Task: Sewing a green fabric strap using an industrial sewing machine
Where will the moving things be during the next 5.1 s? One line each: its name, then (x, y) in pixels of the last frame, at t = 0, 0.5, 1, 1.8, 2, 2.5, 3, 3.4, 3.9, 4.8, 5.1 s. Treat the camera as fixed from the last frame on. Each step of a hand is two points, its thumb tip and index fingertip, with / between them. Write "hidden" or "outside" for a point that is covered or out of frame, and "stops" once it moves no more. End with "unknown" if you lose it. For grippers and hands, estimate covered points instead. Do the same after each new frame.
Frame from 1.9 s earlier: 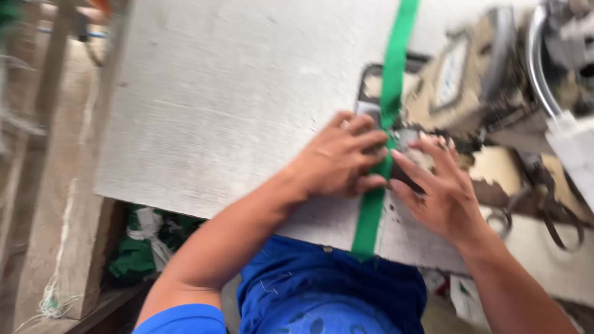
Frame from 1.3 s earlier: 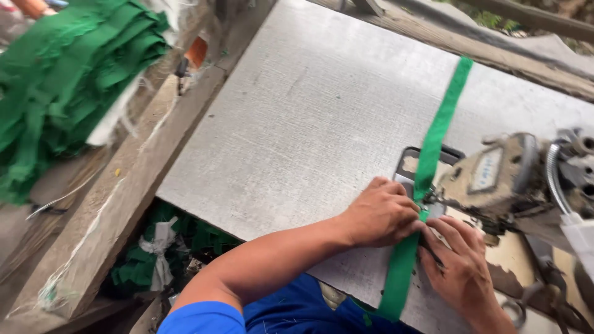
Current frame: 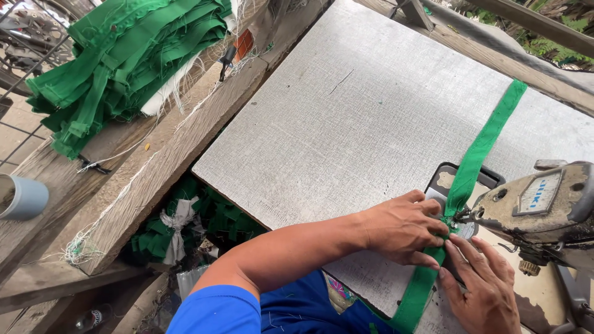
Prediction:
green fabric strap: (456, 202) (456, 201) (450, 221) (451, 217) (454, 214) (455, 212) (446, 238) (445, 240) (451, 228) (447, 232) (450, 234)
left hand: (437, 272)/(430, 243) (439, 266)/(442, 237) (436, 238)/(440, 232) (441, 242)/(443, 238) (441, 241)/(443, 238) (437, 237)/(443, 232) (444, 237)/(450, 231) (446, 241)/(450, 229) (440, 251)/(443, 244) (446, 250)/(451, 242) (444, 249)/(445, 241)

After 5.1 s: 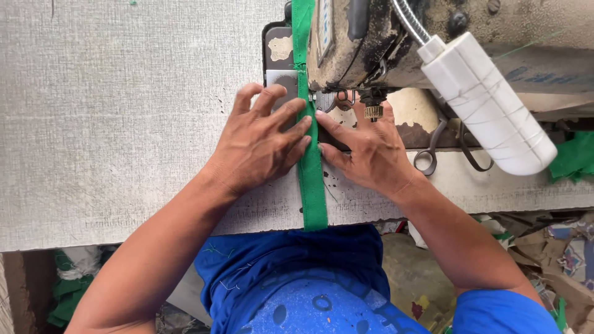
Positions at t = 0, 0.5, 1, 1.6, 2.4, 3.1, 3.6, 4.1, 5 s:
green fabric strap: (309, 113) (311, 124) (306, 116) (311, 122) (311, 124) (311, 127) (308, 110) (303, 94) (307, 113)

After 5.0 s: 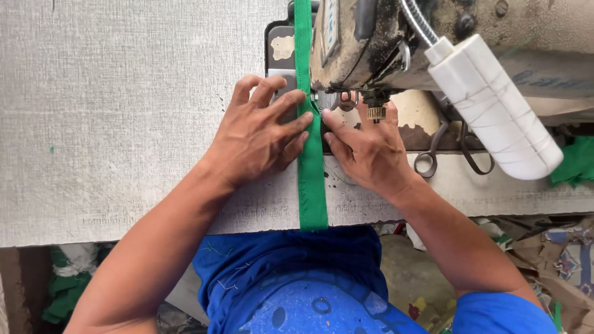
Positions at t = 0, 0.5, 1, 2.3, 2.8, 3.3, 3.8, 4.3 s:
green fabric strap: (309, 113) (309, 117) (311, 120) (311, 125) (314, 133) (312, 125) (314, 132) (313, 127)
left hand: (306, 132)/(309, 119) (313, 142)/(312, 130) (313, 138)/(309, 119) (312, 142)/(312, 123) (311, 139)/(313, 121) (313, 139)/(312, 126) (310, 137)/(314, 124) (310, 131)/(314, 113)

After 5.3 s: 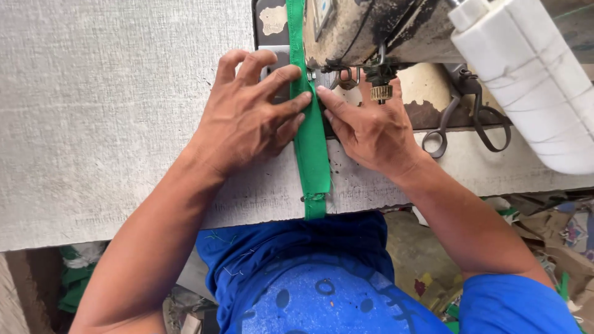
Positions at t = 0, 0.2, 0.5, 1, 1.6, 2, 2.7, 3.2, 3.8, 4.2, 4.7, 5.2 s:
green fabric strap: (311, 111) (311, 113) (310, 113) (307, 109) (309, 111) (307, 118) (307, 116) (308, 111) (308, 110) (306, 107) (295, 67) (299, 51)
left hand: (305, 116)/(310, 97) (308, 123)/(307, 108) (307, 118)/(308, 103) (310, 127)/(303, 114) (307, 128)/(310, 110) (307, 113)/(306, 101) (306, 103)/(301, 101) (309, 115)/(308, 107) (312, 125)/(307, 103) (311, 124)/(302, 105) (303, 121)/(300, 115) (298, 132)/(301, 119)
right hand: (329, 114)/(319, 88) (328, 118)/(312, 97) (324, 116)/(310, 90) (323, 117)/(311, 95) (326, 116)/(315, 91) (325, 108)/(311, 84) (322, 114)/(312, 85) (321, 123)/(315, 96) (320, 130)/(318, 97) (318, 134)/(318, 102) (321, 138)/(317, 125) (320, 138)/(333, 111)

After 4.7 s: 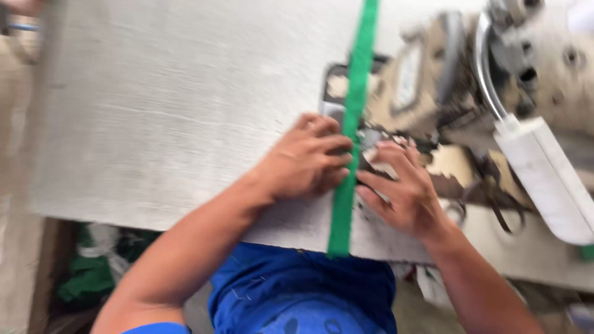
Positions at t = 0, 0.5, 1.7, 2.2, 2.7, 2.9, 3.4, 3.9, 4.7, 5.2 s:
green fabric strap: (351, 128) (354, 117) (354, 112) (355, 115) (356, 138) (356, 138) (355, 139) (357, 153) (357, 147) (358, 146)
left hand: (348, 171)/(345, 165) (340, 178)/(344, 168) (351, 184)/(346, 165) (350, 182)/(353, 164) (349, 170)/(354, 154) (350, 172)/(356, 152) (350, 167)/(357, 145) (353, 158)/(353, 144) (354, 175)/(359, 163) (354, 170)/(356, 152)
right hand: (360, 187)/(358, 176) (355, 188)/(369, 168) (359, 194)/(364, 151) (357, 199)/(358, 155) (346, 204)/(357, 158) (347, 201)/(360, 158) (347, 197)/(360, 156) (346, 192)/(358, 147) (360, 195)/(364, 158) (354, 195)/(364, 148)

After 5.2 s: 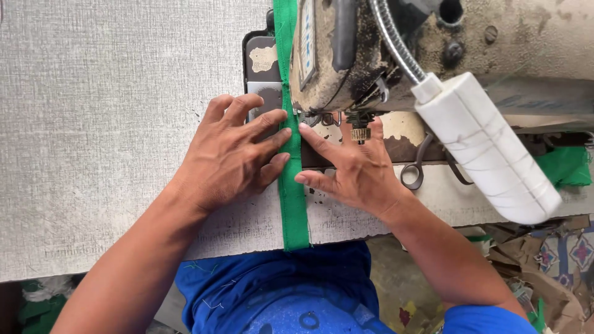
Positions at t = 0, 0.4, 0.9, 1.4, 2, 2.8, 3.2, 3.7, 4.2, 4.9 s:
green fabric strap: (291, 125) (288, 131) (292, 135) (293, 133) (290, 127) (293, 144) (291, 138) (292, 138) (290, 138) (292, 142)
left hand: (290, 155)/(289, 133) (298, 164)/(294, 145) (291, 154)/(287, 135) (306, 187)/(288, 148) (293, 159)/(290, 141) (289, 149)/(293, 131) (291, 159)/(291, 144) (296, 166)/(290, 151) (294, 161)/(288, 147) (289, 159)/(288, 140)
right hand: (300, 180)/(302, 126) (302, 183)/(294, 128) (300, 177)/(307, 128) (304, 172)/(309, 143) (297, 196)/(302, 135) (290, 189)/(300, 127) (301, 179)/(301, 135) (301, 192)/(298, 149) (298, 198)/(299, 146) (297, 180)/(306, 135)

